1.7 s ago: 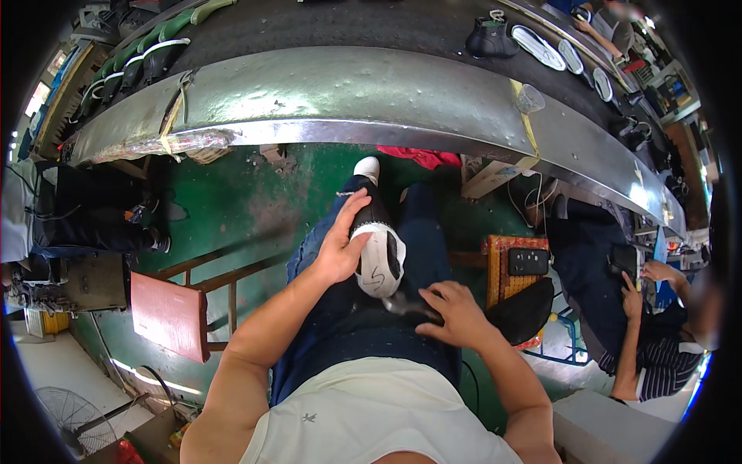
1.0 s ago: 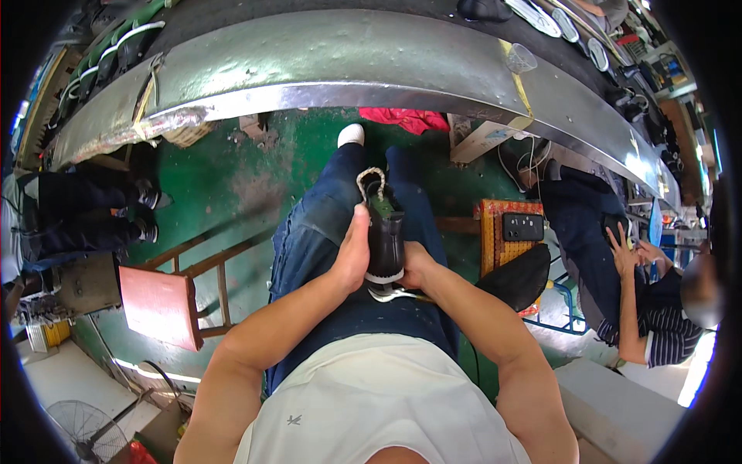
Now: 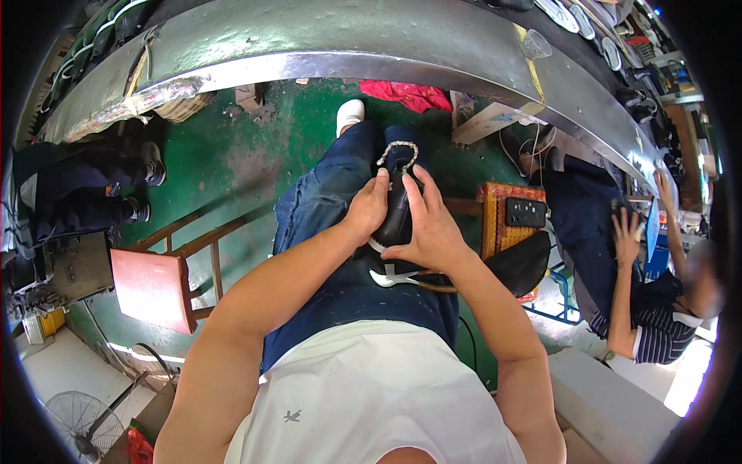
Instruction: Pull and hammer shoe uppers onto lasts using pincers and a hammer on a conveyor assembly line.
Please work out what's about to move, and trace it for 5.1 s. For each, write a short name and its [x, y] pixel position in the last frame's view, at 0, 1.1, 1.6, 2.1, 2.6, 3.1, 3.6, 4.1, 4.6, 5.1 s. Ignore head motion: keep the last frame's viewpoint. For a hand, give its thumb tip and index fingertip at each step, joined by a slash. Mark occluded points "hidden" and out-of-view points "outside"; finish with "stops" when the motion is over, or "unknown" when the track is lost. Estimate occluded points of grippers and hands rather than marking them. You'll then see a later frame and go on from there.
metal lasting pincers: [406, 280] [406, 280] [444, 261] [417, 250] [415, 242] [402, 241] [411, 238] [424, 229] [410, 192] [401, 224]
left hand: [380, 168]/[391, 184] [394, 202]/[382, 170] [370, 218]/[378, 214] [388, 259]/[375, 210] [391, 262]/[366, 211] [356, 212]/[365, 208] [358, 210]/[357, 198] [385, 233]/[394, 201] [386, 236]/[394, 202] [370, 238]/[354, 210]
right hand: [388, 249]/[410, 176] [423, 287]/[436, 248] [443, 294]/[439, 290] [438, 269]/[440, 248] [436, 262]/[434, 235] [416, 261]/[424, 251] [431, 265]/[433, 232] [438, 249]/[440, 242] [417, 221]/[425, 223] [411, 247]/[418, 251]

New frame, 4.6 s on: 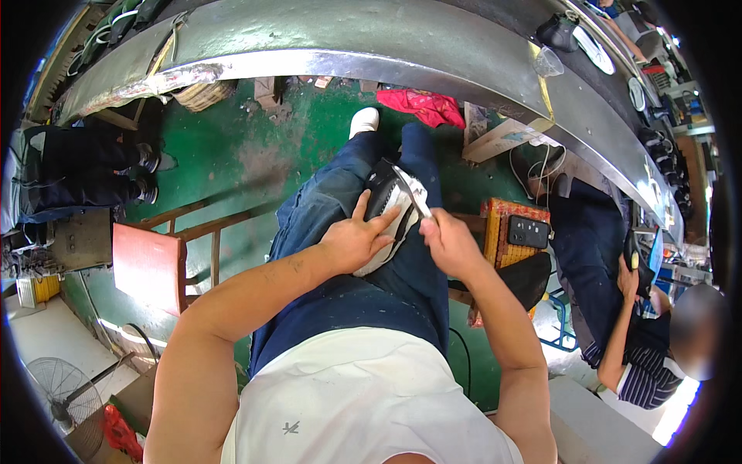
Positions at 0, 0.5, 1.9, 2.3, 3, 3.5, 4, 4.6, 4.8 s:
black ankle boot on a green last: [393, 211] [391, 218] [390, 196] [402, 227] [409, 229] [404, 214] [408, 215] [407, 214] [402, 210]
metal lasting pincers: [414, 197] [402, 228] [462, 240] [447, 258] [434, 238] [433, 235] [444, 232] [439, 216] [421, 213]
left hand: [386, 240]/[397, 207] [369, 240]/[357, 212] [411, 171]/[399, 135] [394, 194]/[400, 210] [389, 218]/[391, 204] [394, 236]/[387, 199] [405, 241]/[393, 190] [401, 230]/[389, 182] [394, 221]/[385, 176]
right hand: [419, 227]/[426, 232] [409, 252]/[416, 258] [456, 263]/[447, 261] [448, 293]/[447, 279] [455, 270]/[457, 255] [459, 246]/[449, 230] [449, 256]/[446, 233] [445, 239]/[449, 234] [420, 240]/[421, 246]

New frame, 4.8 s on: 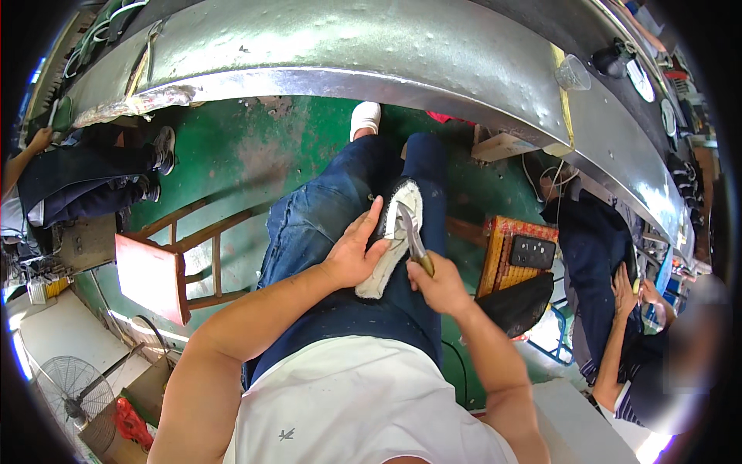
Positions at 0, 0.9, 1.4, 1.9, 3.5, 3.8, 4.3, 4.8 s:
black ankle boot on a green last: [394, 234] [398, 237] [397, 238] [399, 238] [400, 239] [398, 240] [394, 236] [400, 131]
metal lasting pincers: [414, 239] [438, 245] [421, 209] [426, 220] [428, 275] [405, 269] [433, 257] [414, 273]
left hand: [385, 245]/[376, 198] [394, 248]/[408, 215] [393, 247]/[407, 217] [395, 246]/[373, 200] [383, 279]/[370, 221] [380, 288]/[368, 220] [402, 230]/[382, 204] [329, 101]/[396, 108]
right hand: [412, 267]/[413, 271] [449, 275]/[432, 280] [436, 233]/[438, 252] [430, 255]/[432, 264] [431, 313]/[431, 325] [407, 304]/[414, 298] [438, 289]/[420, 294] [416, 304]/[428, 301]

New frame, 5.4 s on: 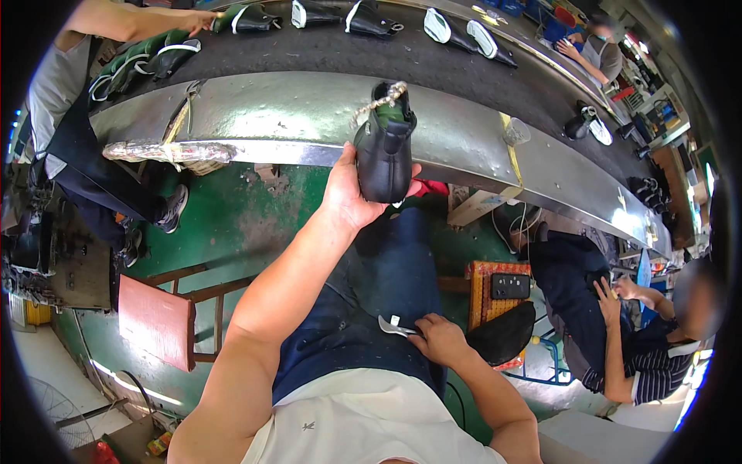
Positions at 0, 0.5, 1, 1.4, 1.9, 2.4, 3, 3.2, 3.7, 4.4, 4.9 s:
black ankle boot on a green last: [385, 145] [336, 80] [320, 95] [417, 41] [434, 59] stops
metal lasting pincers: [400, 328] [415, 328] [415, 328] [415, 328] [415, 328] [415, 328] [415, 328] [415, 328] [398, 331] [436, 304] [386, 304]
black ankle boot on a green last: [315, 14] [315, 14] [315, 14] [315, 14] [315, 14] [321, 13] [346, 68] [336, 97] [329, 102] [379, 289] [352, 281]
left hand: [349, 143]/[394, 143] [361, 115]/[316, 88] [268, 81]/[290, 91] [411, 51]/[400, 36] [325, 28]/[317, 26] [324, 18]/[320, 22] [347, 97]/[339, 50] [319, 131]/[308, 57] [322, 150]/[291, 72] [407, 268]/[395, 232] [350, 263]/[344, 222]
right hand: [411, 339]/[420, 328] [422, 299]/[427, 285] [471, 160]/[482, 143] [468, 163]/[478, 144] [469, 165]/[477, 145] [475, 161]/[482, 147] [477, 166]/[486, 151] [475, 164]/[484, 153] [412, 357]/[424, 332] [439, 327]/[433, 317] [398, 334]/[391, 318]

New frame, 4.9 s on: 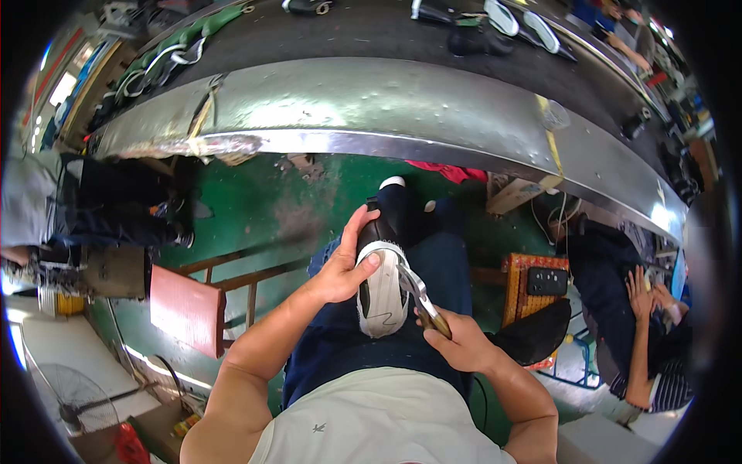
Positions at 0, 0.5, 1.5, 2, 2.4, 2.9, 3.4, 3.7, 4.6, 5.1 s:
metal lasting pincers: [420, 296] [405, 269] [421, 258] [413, 259] [426, 264] [404, 291] [391, 281] [380, 257] [392, 261] [396, 292]
black ankle boot on a green last: [381, 276] [359, 275] [364, 267] [352, 270] [303, 238] [311, 266] [320, 268] [324, 251] [300, 254] [313, 265]
left hand: [379, 257]/[374, 213] [358, 252]/[359, 222] [355, 270]/[342, 241] [354, 278]/[355, 266] [310, 250]/[333, 242] [300, 264]/[334, 277] [308, 268]/[340, 271] [314, 246]/[352, 259] [334, 238]/[325, 201] [367, 275]/[365, 225]
right hand: [427, 333]/[422, 314] [404, 295]/[406, 284] [396, 296]/[410, 279] [400, 288]/[393, 287] [417, 299]/[412, 288] [445, 309]/[446, 268] [414, 306]/[413, 277] [383, 289]/[387, 262] [446, 267]/[439, 215] [443, 270]/[425, 235]

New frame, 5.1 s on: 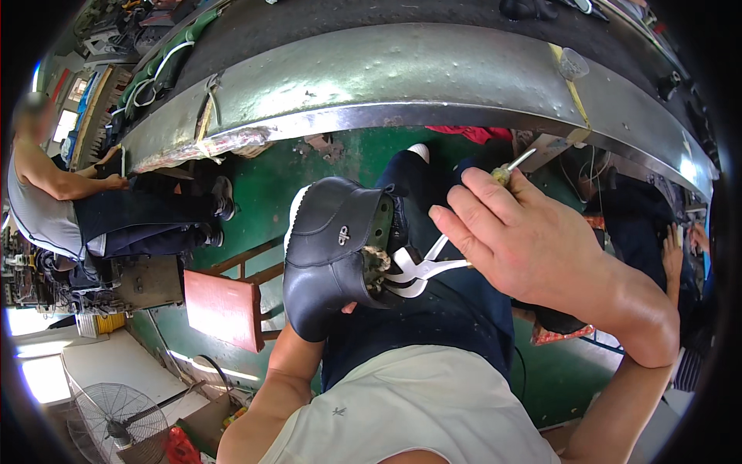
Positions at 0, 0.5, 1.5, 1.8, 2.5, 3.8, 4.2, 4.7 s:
metal lasting pincers: [431, 267] [542, 217] [467, 281] [459, 288] [460, 271] [465, 213] [469, 252] [513, 270]
black ankle boot on a green last: [334, 253] [324, 257] [454, 250] [454, 246] [454, 245] [452, 240] [453, 241] [438, 220]
left hand: [397, 254]/[388, 201] [364, 282]/[361, 248] [439, 292]/[419, 243] [442, 289]/[421, 240] [418, 238]/[432, 240] [446, 260]/[453, 233] [443, 281]/[422, 239] [424, 249]/[420, 192]
right hand: [477, 243]/[453, 206] [589, 196]/[583, 177] [496, 300]/[489, 272] [481, 314]/[474, 293] [473, 296]/[476, 282] [479, 234]/[487, 238] [484, 270]/[490, 278] [518, 283]/[501, 288]

